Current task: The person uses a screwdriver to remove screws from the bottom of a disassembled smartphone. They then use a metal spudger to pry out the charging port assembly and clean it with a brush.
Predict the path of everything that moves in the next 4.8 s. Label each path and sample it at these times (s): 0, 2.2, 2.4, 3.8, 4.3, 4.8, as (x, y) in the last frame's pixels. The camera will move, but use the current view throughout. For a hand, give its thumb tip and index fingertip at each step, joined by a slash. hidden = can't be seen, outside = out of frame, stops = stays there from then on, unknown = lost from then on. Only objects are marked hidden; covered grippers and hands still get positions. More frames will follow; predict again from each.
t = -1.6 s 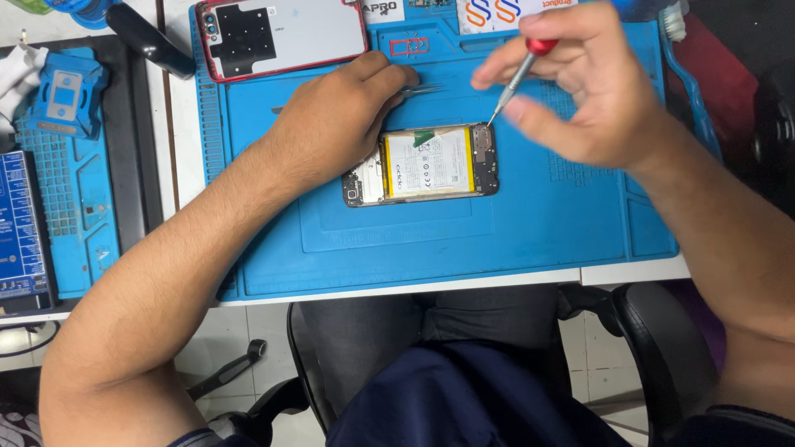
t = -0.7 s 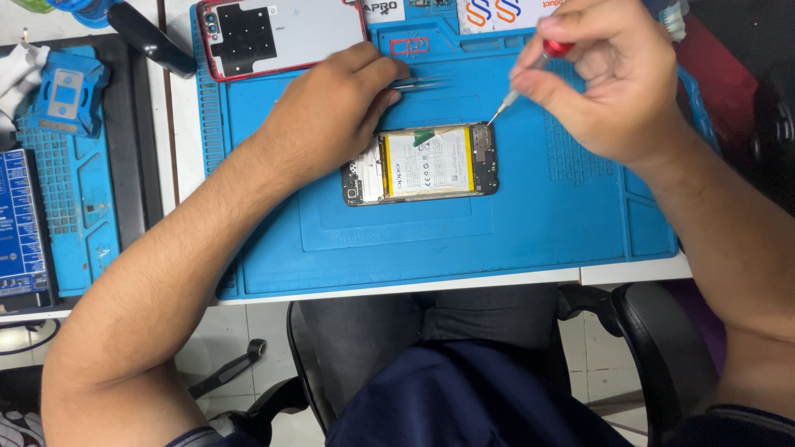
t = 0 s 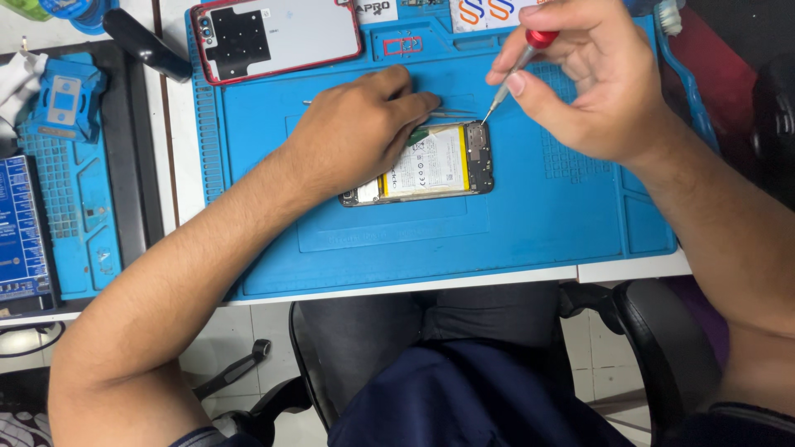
red-capped precision screwdriver: (514, 76) hidden hidden (499, 120) stops
metal tweezers: (437, 114) (374, 38) (373, 34) (426, 124) (433, 142) (430, 140)
left hand: (410, 127)/(433, 104) (340, 48)/(356, 28) (347, 49)/(357, 30) (404, 133)/(419, 109) (415, 154)/(431, 135) (410, 148)/(423, 130)

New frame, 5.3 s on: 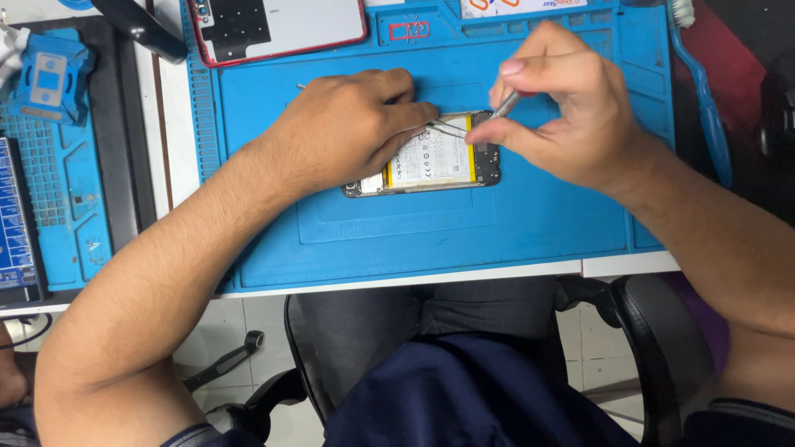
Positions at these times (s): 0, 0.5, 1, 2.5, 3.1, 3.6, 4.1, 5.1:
red-capped precision screwdriver: (504, 106) (499, 106) (506, 89) (502, 119) (504, 104) (499, 98) (571, 37) (596, 40)
metal tweezers: (436, 124) (439, 126) (436, 123) (436, 128) (442, 130) (443, 131) (429, 109) hidden
left hand: (416, 135)/(429, 116) (418, 136)/(430, 118) (416, 135)/(429, 116) (416, 142)/(433, 121) (419, 143)/(436, 124) (419, 144)/(437, 126) (406, 115)/(424, 105) (352, 50)/(397, 14)
right hand: (480, 139)/(513, 82) (495, 130)/(517, 77) (509, 98)/(511, 45) (500, 119)/(513, 88) (499, 126)/(514, 76) (481, 117)/(495, 47) (588, 37)/outside (593, 42)/outside

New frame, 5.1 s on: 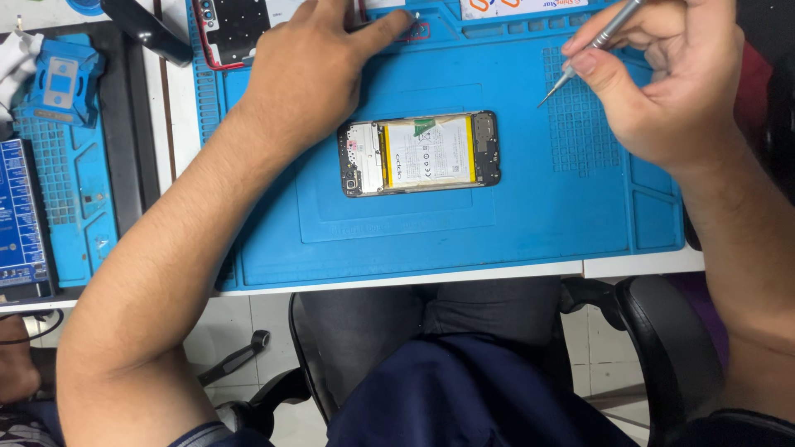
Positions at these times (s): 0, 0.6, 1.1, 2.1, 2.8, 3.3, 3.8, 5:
red-capped precision screwdriver: (596, 43) (598, 45) (531, 91) (521, 96) (517, 90) (518, 105) (513, 104) (535, 77)
left hand: (354, 55)/(397, 18) (356, 35)/(398, 7) (387, 100)/(421, 60) (393, 105)/(422, 72) (386, 96)/(410, 66) stops
right hand: (593, 45)/(638, 1) (592, 51)/(639, 3) (519, 98)/(559, 36) (491, 114)/(526, 55) (493, 113)/(515, 64) (483, 135)/(534, 72) (501, 122)/(524, 74) (518, 105)/(560, 29)

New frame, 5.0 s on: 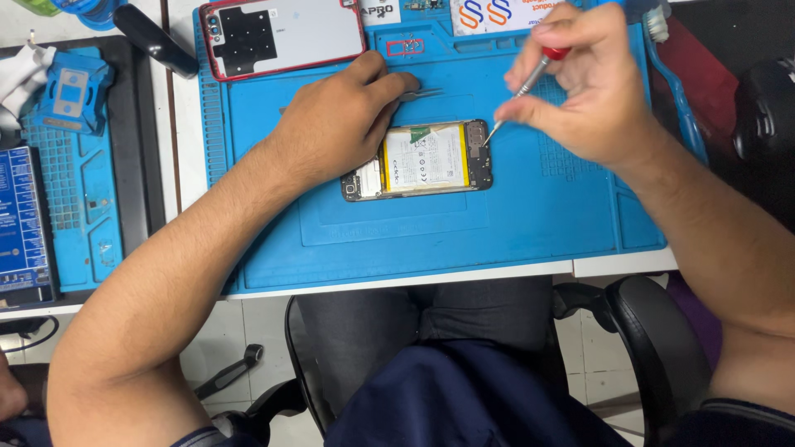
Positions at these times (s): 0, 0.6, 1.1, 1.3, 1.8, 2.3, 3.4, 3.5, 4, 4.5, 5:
red-capped precision screwdriver: (523, 89) (514, 105) (508, 110) (510, 107) (503, 103) (503, 107) (535, 81) (533, 82) (529, 87) (501, 117) (499, 123)
metal tweezers: (414, 94) (412, 95) (413, 96) (413, 97) (440, 133) (449, 143) (427, 96) (406, 66) (408, 73) (410, 80) (416, 87)
left hand: (388, 110)/(410, 84) (389, 110)/(409, 85) (389, 113)/(410, 87) (390, 113)/(412, 87) (416, 150)/(440, 127) (423, 158)/(449, 133) (394, 116)/(422, 97) (375, 87)/(401, 63) (365, 64)/(384, 39) (393, 91)/(407, 68) (400, 96)/(413, 77)
right hand: (509, 116)/(543, 47) (485, 123)/(519, 74) (492, 141)/(518, 80) (504, 119)/(518, 70) (509, 115)/(508, 61) (492, 115)/(504, 75) (524, 83)/(553, 37) (523, 82)/(553, 37) (521, 83)/(544, 42) (491, 122)/(506, 76) (482, 141)/(502, 93)

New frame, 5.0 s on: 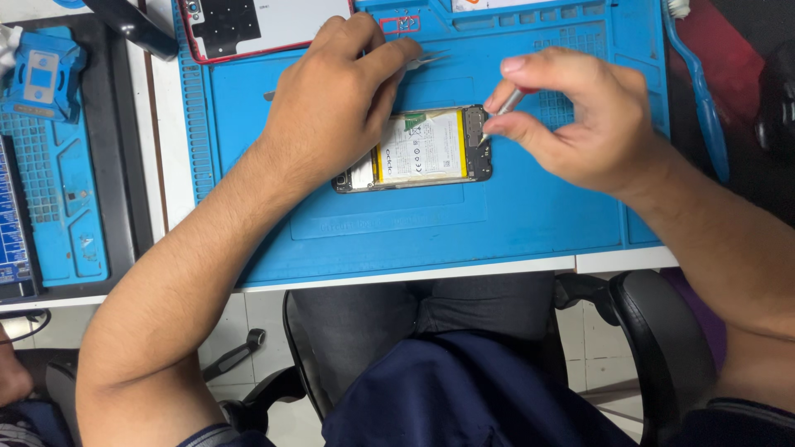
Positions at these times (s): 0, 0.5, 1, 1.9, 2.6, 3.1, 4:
red-capped precision screwdriver: (506, 107) (496, 124) (507, 105) (504, 108) (499, 115) (504, 116) (504, 124)
metal tweezers: (415, 63) (421, 70) (423, 79) (426, 85) (426, 92) (438, 119) (449, 144)
left hand: (397, 75)/(411, 52) (402, 83)/(416, 60) (404, 89)/(418, 67) (404, 99)/(423, 73) (404, 104)/(424, 83) (417, 132)/(438, 116) (420, 159)/(444, 144)
right hand: (486, 126)/(510, 74) (491, 128)/(499, 100) (488, 124)/(511, 80) (503, 120)/(505, 78) (495, 138)/(503, 88) (503, 137)/(513, 87) (497, 125)/(500, 102)

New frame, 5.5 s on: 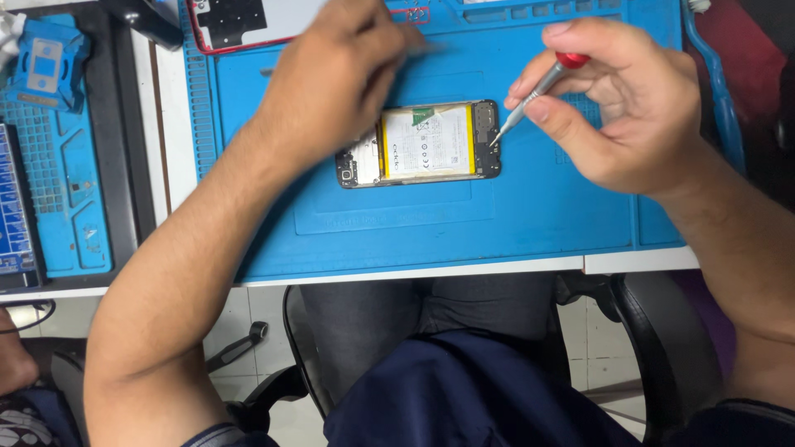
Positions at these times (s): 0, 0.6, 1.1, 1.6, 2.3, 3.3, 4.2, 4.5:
red-capped precision screwdriver: (535, 94) (529, 94) (510, 116) (502, 132) (502, 131) (502, 125) (507, 121) (509, 133)
metal tweezers: (416, 50) (418, 56) (419, 62) (432, 80) (434, 94) (437, 110) (437, 111) (440, 117)
left hand: (392, 67)/(417, 53) (371, 33)/(407, 5) (394, 74)/(412, 54) (405, 95)/(427, 71) (415, 104)/(434, 84) (419, 120)/(437, 99) (419, 121)/(438, 99) (422, 127)/(444, 111)
right hand: (535, 93)/(550, 35) (527, 92)/(541, 34) (505, 124)/(511, 74) (485, 145)/(506, 102) (492, 160)/(510, 110) (505, 143)/(502, 98) (504, 140)/(509, 94) (492, 144)/(513, 105)

